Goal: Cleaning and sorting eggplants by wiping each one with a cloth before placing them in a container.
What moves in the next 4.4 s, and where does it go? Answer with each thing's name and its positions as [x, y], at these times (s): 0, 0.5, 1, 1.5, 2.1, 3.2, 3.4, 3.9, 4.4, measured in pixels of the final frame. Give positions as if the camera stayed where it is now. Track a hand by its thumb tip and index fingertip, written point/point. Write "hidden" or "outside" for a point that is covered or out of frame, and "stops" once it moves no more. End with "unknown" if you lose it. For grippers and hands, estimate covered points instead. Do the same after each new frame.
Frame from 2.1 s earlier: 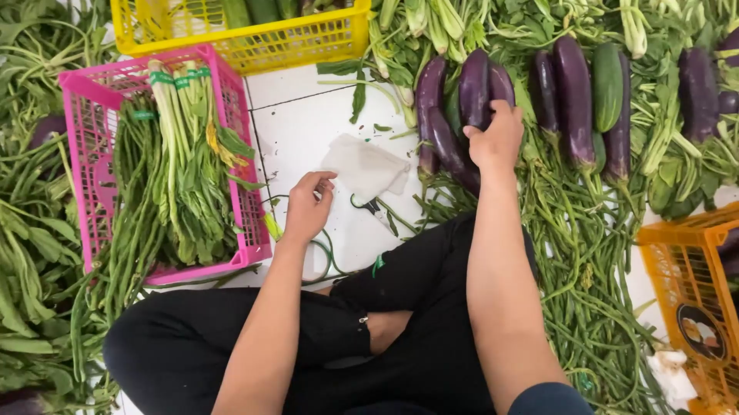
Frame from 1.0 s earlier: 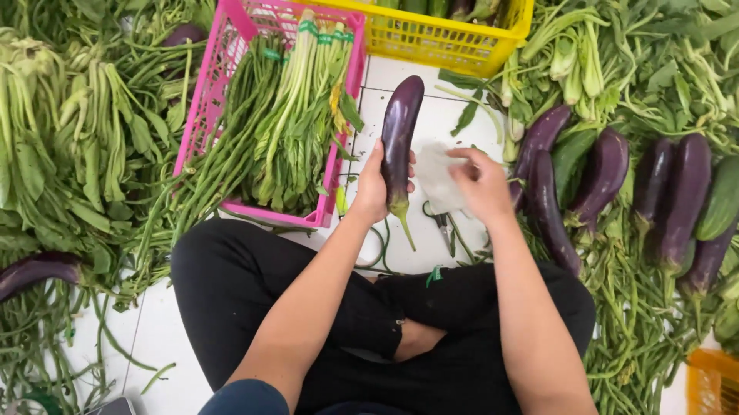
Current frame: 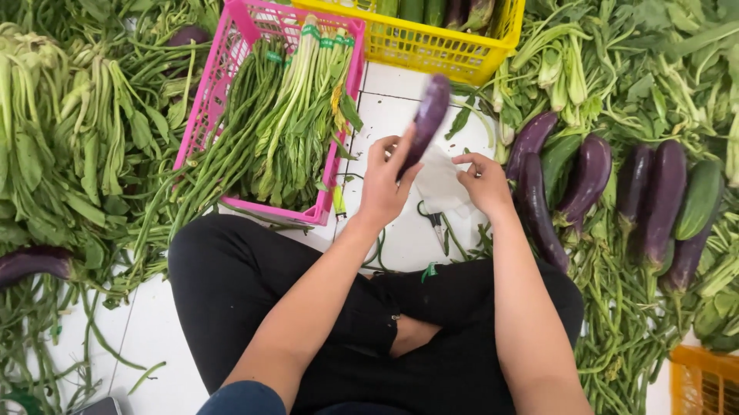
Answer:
long glossy purple eggplant: [423, 127] [446, 158] [417, 154] [457, 115] [436, 116] [430, 112] stops
short plump purple eggplant: [589, 179] [589, 179] [589, 179] [589, 179] [589, 179] [589, 179] [589, 179] [596, 160] [588, 166]
left hand: [420, 162]/[412, 125] [422, 170]/[453, 169] [401, 162]/[436, 157] [434, 137]/[448, 103] [414, 125]/[436, 108] [408, 185]/[420, 172] [407, 190]/[419, 177] [410, 193]/[423, 185] [410, 191]/[422, 184]
right hand: [463, 177]/[455, 164] [460, 173]/[461, 173] [463, 171]/[459, 161] [461, 176]/[456, 167] [456, 167]/[450, 162] [446, 191]/[448, 179] [454, 181]/[456, 169] [587, 169]/[613, 156] [571, 182]/[609, 174]

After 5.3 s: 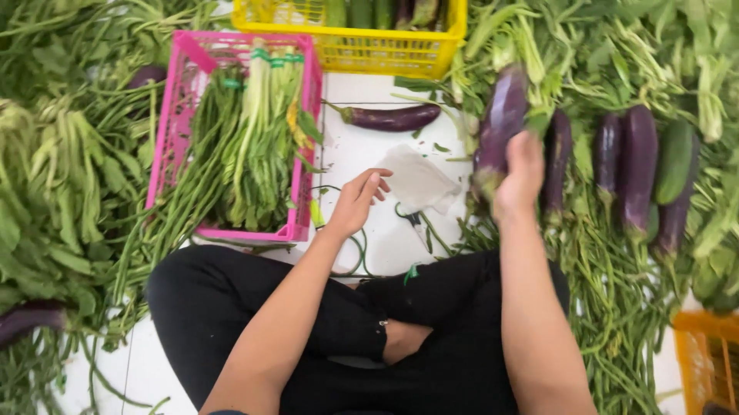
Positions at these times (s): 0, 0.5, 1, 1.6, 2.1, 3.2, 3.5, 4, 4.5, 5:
short plump purple eggplant: [501, 124] [360, 171] [347, 170] [337, 178] [336, 172] [354, 156] [373, 150] [377, 157] [363, 166] [361, 151]
white wiping cloth: [418, 179] [418, 179] [418, 179] [424, 170] [466, 168] [408, 184] [409, 185] [409, 182] [413, 183] [407, 181]
left hand: [374, 174]/[390, 173] [340, 164]/[374, 177] [323, 157]/[372, 183] [311, 172]/[359, 152] [310, 167]/[357, 149] [355, 159]/[342, 134] [373, 171]/[363, 142] [375, 176]/[363, 138] [354, 179]/[390, 169] [357, 159]/[350, 141]
right hand: [520, 136]/[523, 126] [385, 202]/[385, 177] [406, 222]/[411, 219] [445, 183]/[452, 159] [487, 167]/[491, 159] [423, 194]/[421, 185] stops

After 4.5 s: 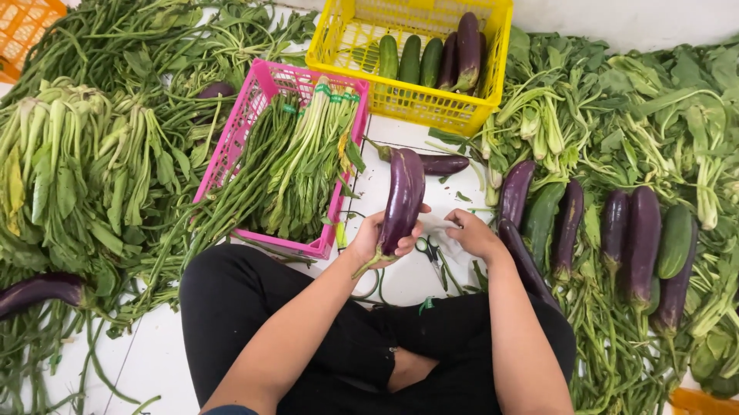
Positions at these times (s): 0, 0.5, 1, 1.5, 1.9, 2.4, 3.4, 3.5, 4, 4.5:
short plump purple eggplant: [404, 197] [404, 183] [418, 195] [408, 193] [404, 197] [414, 185] stops
curved dark purple eggplant: [523, 261] [523, 261] [523, 261] [523, 261] [523, 261] [523, 261] [523, 261] [523, 261] [578, 292] [601, 278]
white wiping cloth: [436, 224] [433, 220] [432, 224] [438, 228] [437, 226] [427, 221] [425, 257] stops
left hand: [394, 207]/[426, 204] [400, 190]/[394, 175] [417, 205]/[423, 193] [394, 196]/[413, 192] [398, 205]/[424, 199] [411, 198]/[411, 169] [407, 189]/[417, 168] [408, 194]/[419, 168] [412, 201]/[427, 187] [366, 236]/[380, 230]
right hand: [448, 232]/[445, 225] [448, 231]/[445, 222] [447, 231]/[445, 221] [446, 231]/[443, 223] [447, 231]/[444, 224] [440, 236]/[437, 228] [440, 244]/[432, 233] [440, 239]/[435, 228] [532, 204]/[531, 195] [582, 233]/[607, 219]

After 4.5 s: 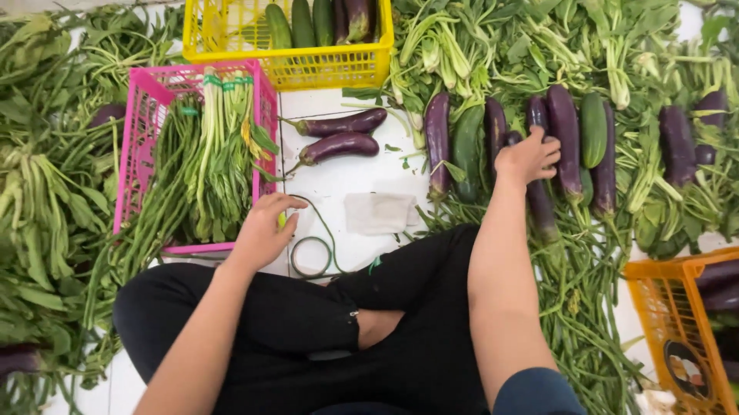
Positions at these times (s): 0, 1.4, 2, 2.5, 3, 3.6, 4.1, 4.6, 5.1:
long slender scarred eggplant: [495, 131] [517, 111] [384, 139] [267, 204] [266, 210] [284, 197] [281, 189] [273, 196] [260, 214]
white wiping cloth: [380, 213] [380, 213] [380, 213] [380, 213] [367, 215] [369, 219] [368, 223] stops
left hand: [294, 219]/[306, 209] [327, 221]/[338, 215] [316, 193]/[326, 176] [249, 186]/[294, 186] [256, 193]/[294, 180] [279, 186]/[302, 180] [289, 196]/[279, 171] [283, 208]/[300, 187] [277, 208]/[301, 188]
right hand: [513, 153]/[532, 132] [534, 121]/[532, 107] [395, 146]/[409, 124] [365, 205]/[359, 184] [388, 217]/[386, 194] [389, 220]/[390, 204] [387, 220]/[390, 208] [383, 219]/[388, 211] [379, 221]/[387, 212]

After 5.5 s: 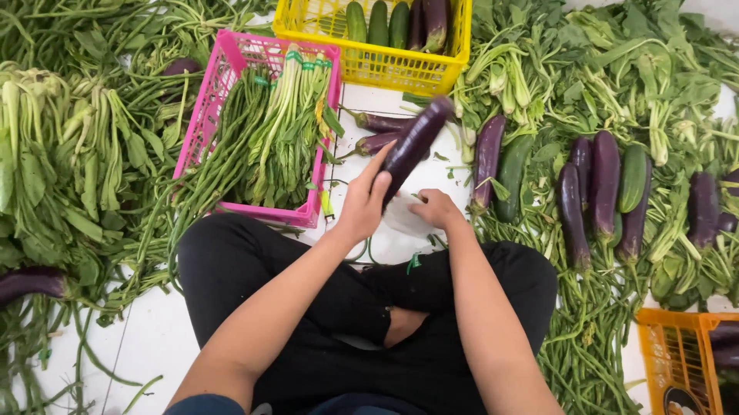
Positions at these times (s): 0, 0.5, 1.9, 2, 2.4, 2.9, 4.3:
long slender scarred eggplant: [409, 150] [384, 146] [431, 135] [445, 139] [413, 163] [417, 131] [395, 160]
white wiping cloth: [406, 216] [408, 219] [409, 231] [412, 231] [415, 232] [407, 230] [415, 180]
left hand: [386, 173]/[393, 143] [372, 155]/[385, 171] [392, 160]/[417, 144] [401, 171]/[414, 142] [390, 170]/[419, 190] [394, 160]/[400, 137] [369, 229]/[369, 217]
right hand: [412, 205]/[421, 210] [411, 215]/[423, 218] [407, 219]/[410, 213] [407, 217]/[410, 212] [396, 219]/[406, 210] [404, 216]/[409, 212] [430, 184]/[438, 165]

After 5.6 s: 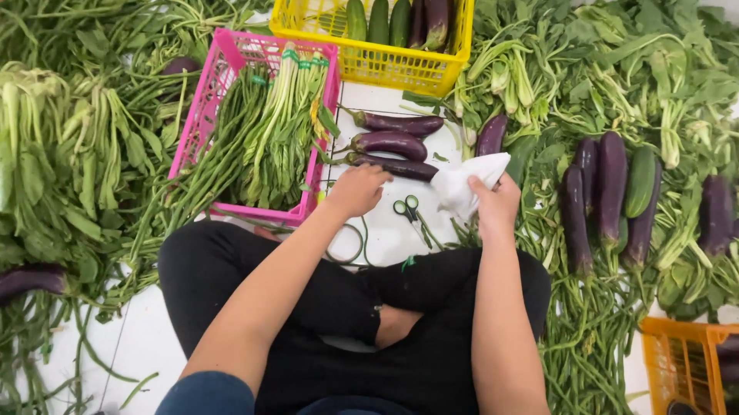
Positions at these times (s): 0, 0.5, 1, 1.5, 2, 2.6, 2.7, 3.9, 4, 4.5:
long slender scarred eggplant: [395, 167] [403, 154] [421, 140] [354, 132] [344, 145] [365, 125] [364, 121] [375, 150] [378, 154] [365, 136]
white wiping cloth: [466, 184] [460, 172] [481, 158] [452, 156] [454, 139] [363, 160] [358, 168] [385, 146] [407, 127] [377, 150]
left hand: [381, 187]/[387, 181] [392, 169]/[399, 161] [406, 165]/[396, 153] [330, 143]/[366, 152] [339, 160]/[365, 180] [368, 178]/[377, 171] [366, 177]/[377, 172] [374, 177]/[390, 181] [383, 180]/[402, 171] [366, 178]/[383, 182]
right hand: [470, 182]/[489, 168] [466, 168]/[473, 157] [507, 162]/[506, 140] [490, 158]/[476, 138] [468, 152]/[472, 129] [370, 194]/[357, 171] [362, 206]/[347, 183] [394, 173]/[390, 146] [411, 152]/[413, 124] [389, 173]/[373, 153]

